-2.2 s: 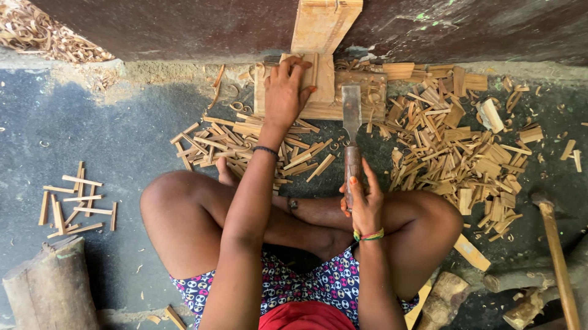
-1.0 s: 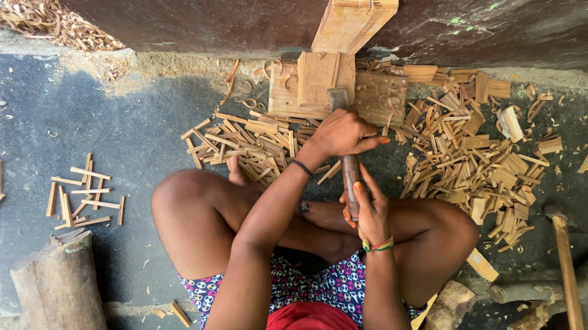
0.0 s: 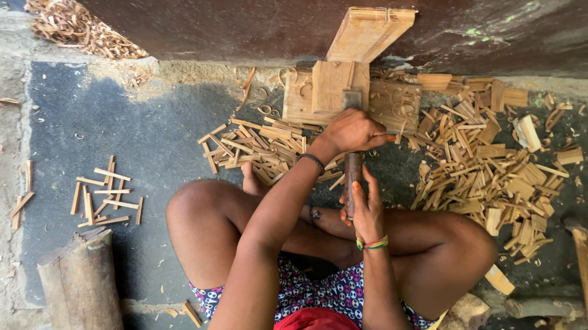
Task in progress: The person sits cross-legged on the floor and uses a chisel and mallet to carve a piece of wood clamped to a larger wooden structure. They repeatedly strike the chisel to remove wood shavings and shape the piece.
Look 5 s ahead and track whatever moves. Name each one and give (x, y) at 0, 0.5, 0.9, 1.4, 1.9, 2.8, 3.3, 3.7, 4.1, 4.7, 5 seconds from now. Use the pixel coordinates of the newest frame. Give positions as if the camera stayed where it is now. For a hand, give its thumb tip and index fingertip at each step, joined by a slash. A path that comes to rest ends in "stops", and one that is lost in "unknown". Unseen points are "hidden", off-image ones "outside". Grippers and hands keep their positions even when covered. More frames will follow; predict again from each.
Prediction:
wide chisel with wooden handle: (353, 154) (352, 143) (349, 137) (351, 138) (357, 154) (345, 134) (411, 158) (397, 169) (380, 171) (359, 173) (358, 171)
small thin wooden strip: (351, 77) (351, 77) (351, 77) (351, 77) (351, 77) (352, 84) (353, 88) (344, 84) stops
left hand: (391, 141)/(377, 140) (391, 131)/(375, 131) (389, 123)/(369, 123) (392, 126)/(390, 120) (395, 142)/(385, 134) (387, 111)/(372, 112) (344, 109)/(338, 84) (341, 104)/(336, 86) (343, 101)/(335, 78) (398, 169)/(374, 159) (394, 162)/(373, 157)
right hand: (355, 183)/(360, 165) (354, 171)/(358, 155) (354, 157)/(357, 144) (359, 164)/(357, 150) (363, 184)/(364, 166) (348, 158)/(349, 146) (398, 179)/(399, 177) (385, 197)/(391, 191) (374, 202)/(379, 192) (367, 204)/(371, 180) (367, 201)/(371, 179)

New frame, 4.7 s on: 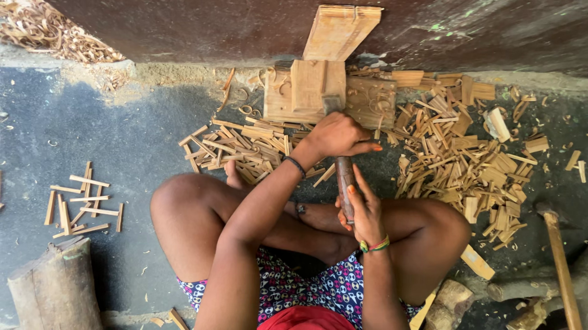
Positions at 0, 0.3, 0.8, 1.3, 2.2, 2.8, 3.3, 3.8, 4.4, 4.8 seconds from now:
wide chisel with wooden handle: (342, 159) (341, 156) (341, 156) (336, 155) (336, 149) (336, 127) (335, 132) (348, 162) (344, 156) (342, 155)
left hand: (378, 151)/(356, 144) (375, 145)/(354, 143) (373, 143)/(359, 141) (370, 142)/(352, 141) (369, 135)/(358, 134) (376, 110)/(363, 106) (375, 121)/(357, 118) (384, 149)/(372, 144) (379, 139)/(364, 138) (377, 137)/(364, 134)
right hand: (351, 188)/(354, 165) (351, 185)/(354, 164) (351, 184)/(354, 163) (343, 182)/(346, 162) (341, 173)/(346, 152) (335, 149)/(344, 131) (340, 158)/(346, 137) (354, 190)/(357, 168) (354, 184)/(356, 162) (350, 183)/(353, 162)

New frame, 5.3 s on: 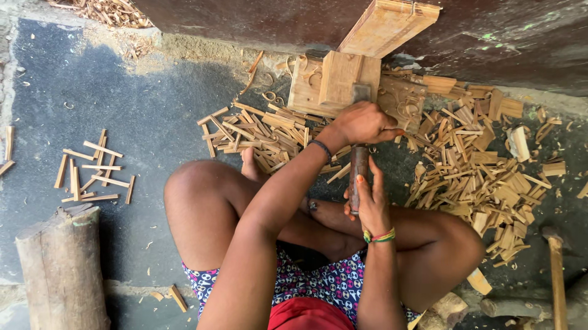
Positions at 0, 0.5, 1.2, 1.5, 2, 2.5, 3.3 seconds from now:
wide chisel with wooden handle: (360, 148) (362, 125) (369, 125) (383, 142) (385, 149) (372, 163) (367, 160)
left hand: (400, 136)/(389, 134) (406, 110)/(386, 111) (380, 112)/(363, 106) (356, 107)/(355, 80) (353, 94)/(347, 79) (403, 157)/(403, 126) (397, 151)/(380, 146)
right hand: (361, 177)/(367, 157) (362, 152)/(368, 133) (373, 152)/(370, 136) (381, 166)/(384, 153) (381, 176)/(387, 162) (377, 194)/(377, 180) (374, 191)/(372, 177)

